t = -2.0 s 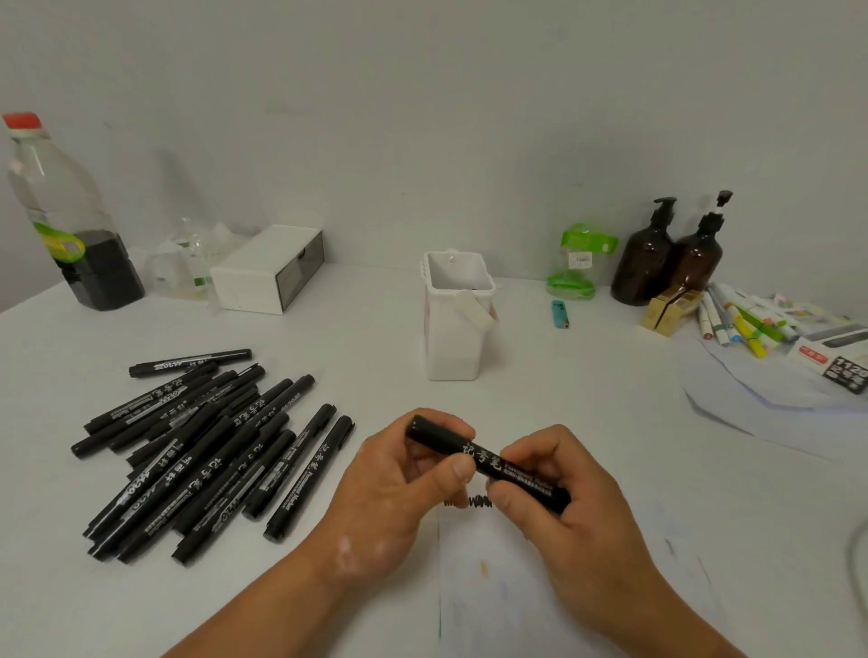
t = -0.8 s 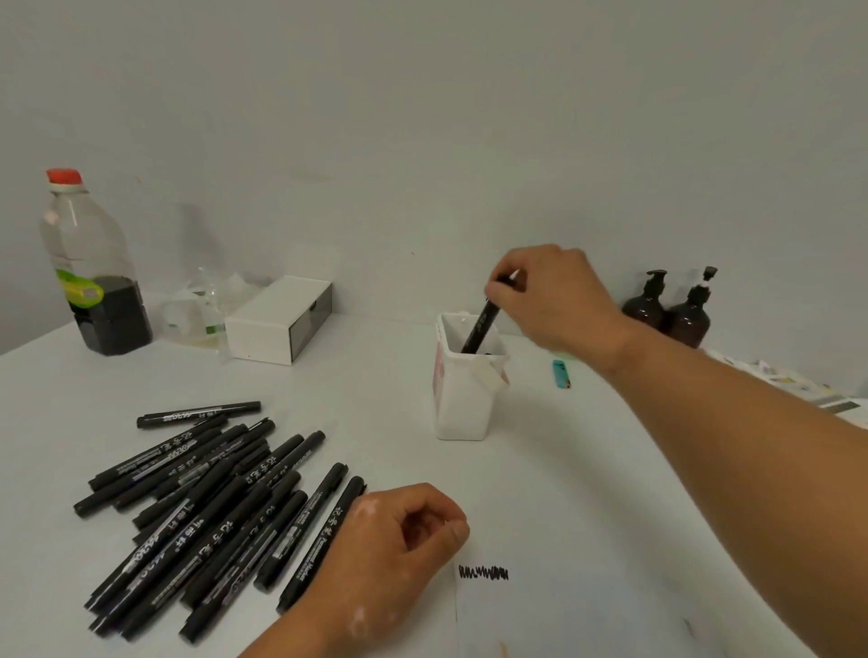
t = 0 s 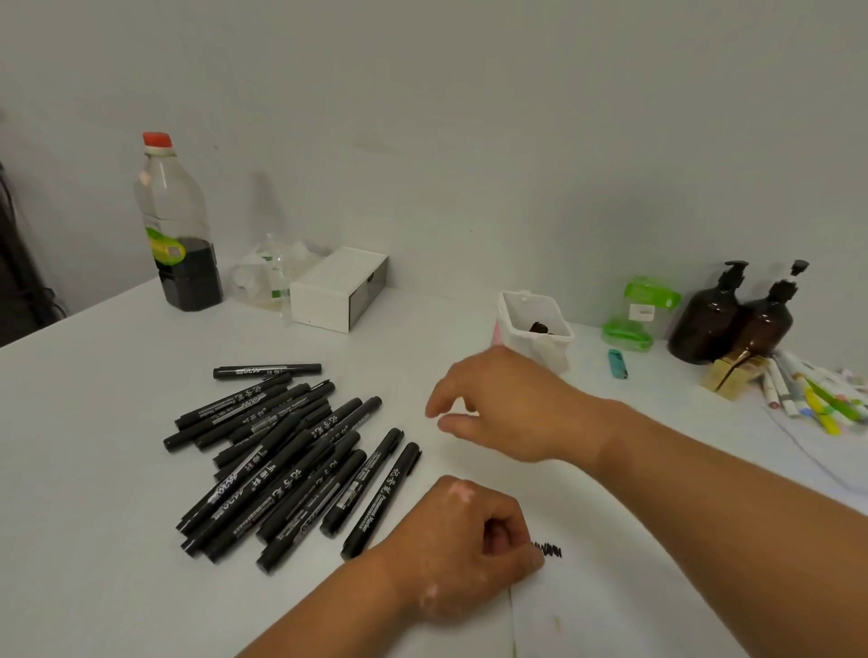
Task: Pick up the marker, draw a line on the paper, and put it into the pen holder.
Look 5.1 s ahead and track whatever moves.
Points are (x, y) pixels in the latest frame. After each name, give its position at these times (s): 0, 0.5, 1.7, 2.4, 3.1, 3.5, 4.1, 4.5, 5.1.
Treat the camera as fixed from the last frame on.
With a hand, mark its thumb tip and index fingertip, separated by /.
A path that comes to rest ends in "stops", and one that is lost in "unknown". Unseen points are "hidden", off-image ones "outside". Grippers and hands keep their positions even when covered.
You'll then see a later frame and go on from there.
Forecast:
black marker: (381, 499) (402, 492) (544, 497) (579, 511) (620, 536) (691, 501) (640, 540) stops
left hand: (541, 549)/(525, 554) (532, 565)/(523, 574) (551, 512)/(536, 485) (551, 521)/(560, 503) (601, 552)/(585, 546) (578, 599)/(548, 509) (564, 590)/(548, 524) stops
right hand: (439, 414)/(425, 409) (430, 467)/(415, 454) (559, 570)/(550, 515) (590, 532)/(585, 500) (583, 527)/(589, 538) (643, 485)/(620, 482) (584, 544)/(585, 537) (585, 547)/(583, 539) (588, 551)/(584, 541)

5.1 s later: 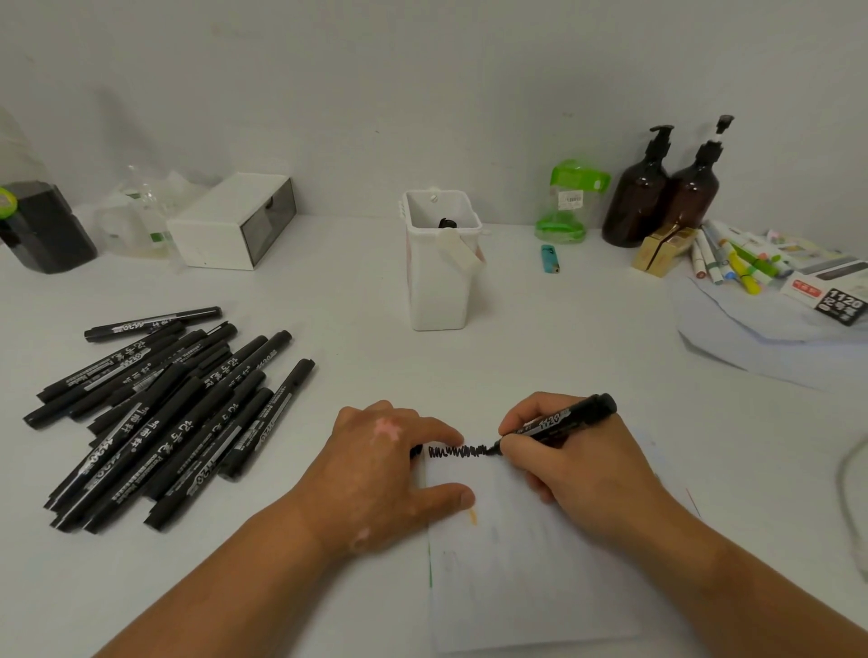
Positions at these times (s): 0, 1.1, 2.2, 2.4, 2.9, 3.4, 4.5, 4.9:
black marker: (553, 423) (601, 383) (528, 415) (527, 414) (533, 382) (520, 198) (434, 225) (441, 223)
left hand: (480, 485)/(467, 426) (400, 419)/(425, 386) (465, 434)/(481, 415) (464, 433)/(477, 417) (490, 443)/(479, 430) (431, 409)/(422, 412) (424, 414)/(414, 419) (422, 420)/(415, 425)
right hand: (508, 442)/(503, 434) (552, 391)/(557, 387) (525, 418)/(511, 407) (521, 416)/(506, 407) (497, 410)/(495, 392) (561, 208)/(578, 216) (428, 189)/(428, 214) (309, 359)/(292, 348)

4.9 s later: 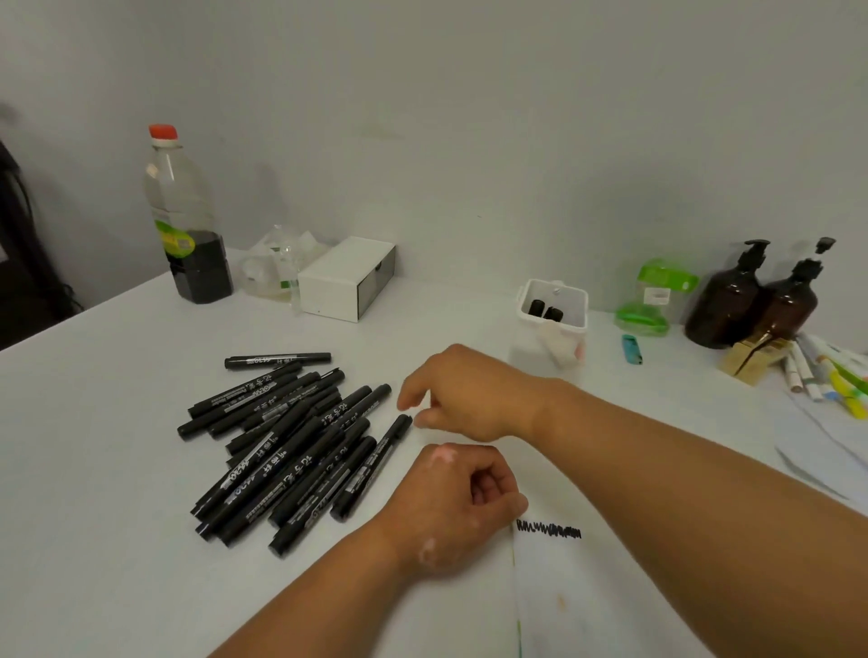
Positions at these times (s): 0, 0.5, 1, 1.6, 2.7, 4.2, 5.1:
black marker: (372, 467) (395, 435) (545, 448) (550, 465) (616, 523) (712, 485) (636, 523)
left hand: (522, 496)/(514, 500) (524, 504)/(515, 506) (525, 479)/(533, 466) (539, 472)/(553, 470) (604, 533)/(587, 546) (589, 587)/(565, 510) (568, 580)/(554, 515)
right hand: (414, 417)/(399, 404) (429, 419)/(417, 409) (567, 512)/(558, 502) (592, 525)/(584, 512) (585, 515)/(586, 521) (654, 465)/(670, 475) (582, 528)/(579, 513)

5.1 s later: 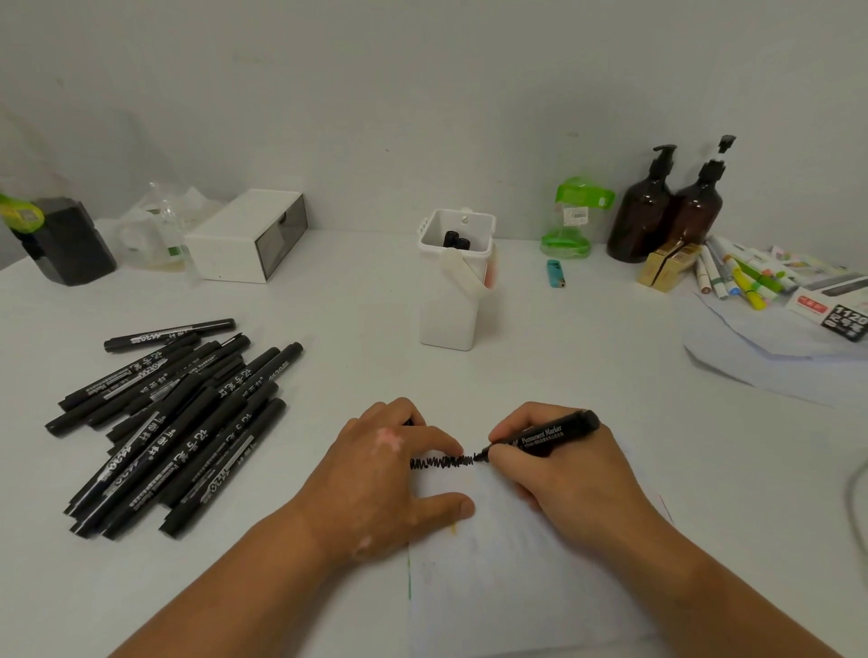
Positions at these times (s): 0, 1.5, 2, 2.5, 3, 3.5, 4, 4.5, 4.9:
black marker: (537, 437) (594, 398) (579, 394) (517, 416) (504, 426) (486, 412) (431, 414) (447, 384) (503, 178)
left hand: (479, 502)/(469, 444) (397, 427)/(419, 383) (430, 412)/(446, 391) (452, 422)/(462, 415) (444, 407)/(436, 433) (450, 408)/(441, 406) (423, 380)/(441, 384) (453, 420)/(449, 413) (419, 395)/(424, 396)
right hand: (494, 451)/(490, 438) (543, 404)/(551, 413) (553, 395)/(553, 398) (519, 431)/(519, 408) (505, 435)/(520, 432) (488, 433)/(499, 414) (468, 448)/(466, 434) (481, 329)/(485, 337) (505, 126)/(506, 137)

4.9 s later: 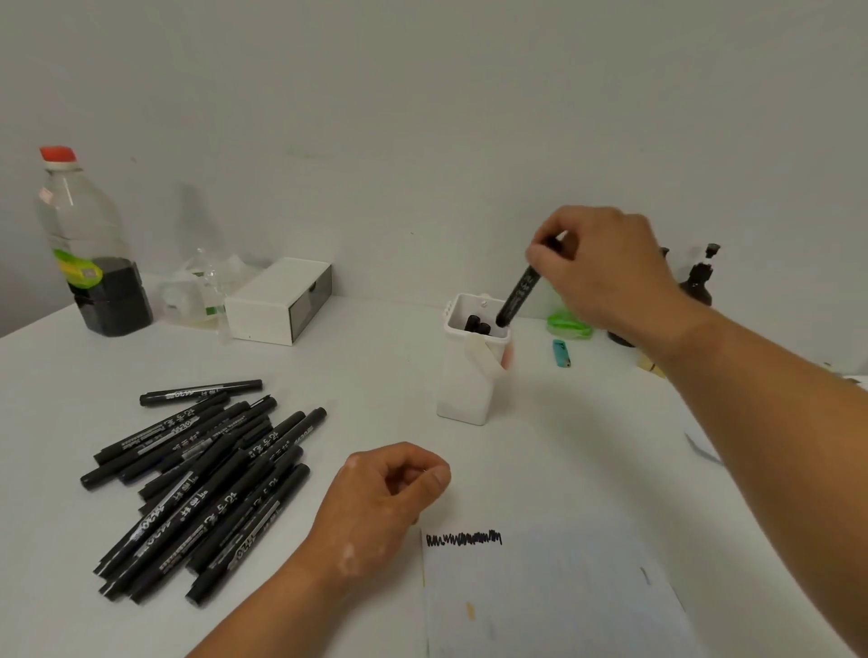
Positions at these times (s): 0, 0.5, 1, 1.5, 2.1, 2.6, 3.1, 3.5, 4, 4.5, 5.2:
black marker: (528, 282) (487, 326) (499, 333) stops
black marker: hidden hidden hidden (229, 507) (451, 541) (555, 521) (541, 521) (543, 525) (551, 529) (562, 539) (594, 508)
left hand: (443, 471)/(448, 473) (443, 471)/(443, 478) (436, 490)/(431, 500) (255, 535)/(249, 529) (426, 565)/(439, 541) (517, 527)/(549, 532) (503, 504)/(496, 453) (481, 521)/(497, 512) (527, 545)/(515, 540) (549, 550)/(521, 560) (509, 580)/(486, 510)
right hand: (531, 241)/(531, 249) (485, 317)/(506, 342) (520, 469)/(523, 486) (533, 533)/(538, 553) (533, 554)/(536, 520) (558, 512)/(555, 512) (536, 527)/(525, 533) (539, 531)/(553, 507) (551, 528)/(538, 518) (549, 534)/(540, 535) (554, 517)/(546, 513)

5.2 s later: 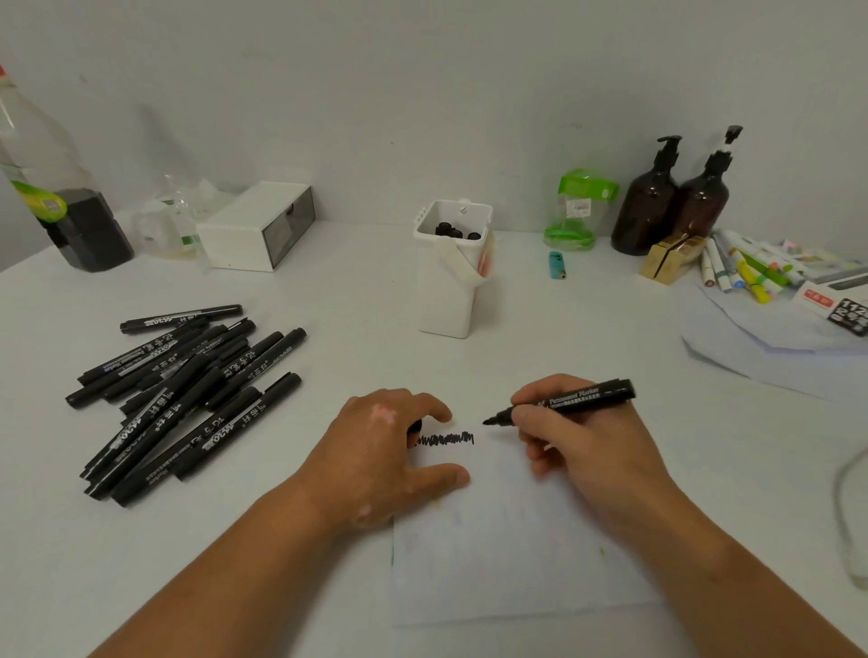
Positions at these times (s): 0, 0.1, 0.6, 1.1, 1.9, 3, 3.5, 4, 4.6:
black marker: (560, 403) (551, 409) (534, 418) (539, 418) (586, 387) (511, 413) (508, 415) (454, 387) (428, 361)
left hand: (474, 473)/(457, 413) (474, 474)/(460, 419) (473, 470)/(463, 422) (473, 468)/(462, 422) (425, 416)/(432, 389) (454, 407)/(458, 413) (451, 406)/(454, 409) (435, 376)/(440, 363) (439, 385)/(435, 358)
right hand: (518, 413)/(511, 410) (505, 419)/(507, 421) (494, 426)/(493, 419) (497, 428)/(498, 424) (538, 389)/(548, 398) (519, 423)/(505, 406) (512, 420)/(504, 413) (507, 402)/(506, 394) (451, 322)/(458, 319)

